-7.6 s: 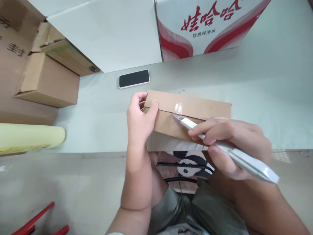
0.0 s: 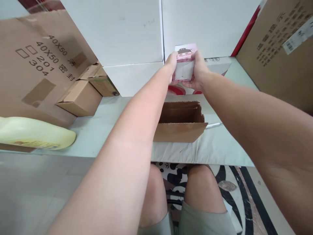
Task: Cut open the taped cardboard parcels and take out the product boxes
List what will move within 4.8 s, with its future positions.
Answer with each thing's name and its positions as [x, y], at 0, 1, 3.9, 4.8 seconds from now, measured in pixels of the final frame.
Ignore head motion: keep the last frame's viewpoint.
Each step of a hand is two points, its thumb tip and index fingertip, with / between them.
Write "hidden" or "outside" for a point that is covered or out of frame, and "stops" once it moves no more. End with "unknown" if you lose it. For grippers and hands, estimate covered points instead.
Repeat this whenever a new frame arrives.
brown cardboard parcel: [180, 122] [173, 122] [223, 75] [187, 100]
pink cartoon product box: [185, 63] [240, 98] hidden hidden
left hand: [178, 48]/[182, 58] [145, 122]/[149, 119] [129, 123]/[136, 125] [108, 127]/[115, 130]
right hand: [191, 55]/[181, 66] [246, 96]/[248, 100] [204, 97]/[205, 96] [140, 112]/[142, 103]

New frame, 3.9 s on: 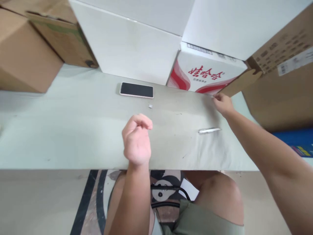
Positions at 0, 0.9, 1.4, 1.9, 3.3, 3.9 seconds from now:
brown cardboard parcel: [240, 80] [207, 100] stops
brown cardboard parcel: [27, 55] [27, 55] [27, 55] [27, 55] [160, 124] [157, 146]
left hand: [141, 125]/[148, 129] [93, 130]/[108, 135] [68, 138]/[89, 143] [35, 151]/[65, 151] [67, 132]/[70, 124] [160, 125]/[155, 120]
right hand: [210, 98]/[210, 97] [132, 100]/[134, 88] [132, 100]/[137, 91] [110, 98]/[109, 84] [190, 138]/[192, 125] [202, 132]/[203, 133]

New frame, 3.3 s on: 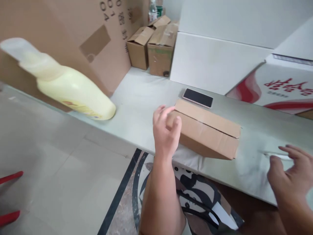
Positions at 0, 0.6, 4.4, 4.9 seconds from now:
brown cardboard parcel: [205, 131] [197, 152] [228, 155] [216, 151]
left hand: [176, 117]/[174, 112] [237, 130]/[227, 124] [253, 140]/[254, 133] [259, 142]/[248, 137]
right hand: [268, 153]/[276, 139] [271, 153]/[271, 155] unknown

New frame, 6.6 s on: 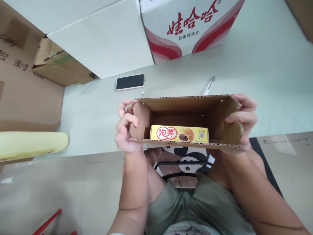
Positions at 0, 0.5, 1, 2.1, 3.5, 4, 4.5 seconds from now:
brown cardboard parcel: [187, 123] [183, 117] [183, 126] [193, 116] [137, 95] stops
yellow snack box: [179, 134] [179, 134] hidden hidden [245, 132] outside outside
left hand: [126, 126]/[136, 130] [163, 126]/[163, 116] unknown
right hand: [243, 140]/[222, 122] [238, 136]/[213, 118] [239, 141]/[212, 121] [233, 126]/[218, 119] [261, 183]/[225, 144] outside outside

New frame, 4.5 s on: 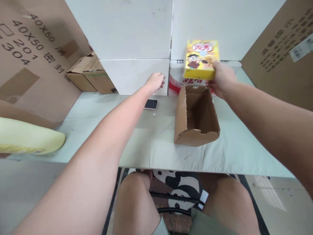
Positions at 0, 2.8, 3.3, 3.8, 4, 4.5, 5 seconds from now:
brown cardboard parcel: [197, 117] [205, 131] [300, 132] [246, 80] [246, 80] [246, 80] hidden
left hand: [169, 76]/[168, 80] [169, 122]/[165, 139] [138, 122]/[148, 129] [155, 113]/[159, 127] [149, 116]/[155, 130] [96, 126]/[109, 137] [101, 127]/[100, 136]
right hand: [212, 62]/[207, 69] [232, 114]/[221, 107] [282, 146]/outside [225, 103]/[242, 91] [221, 113]/[231, 101] [134, 106]/[130, 96] [98, 85]/[98, 82]

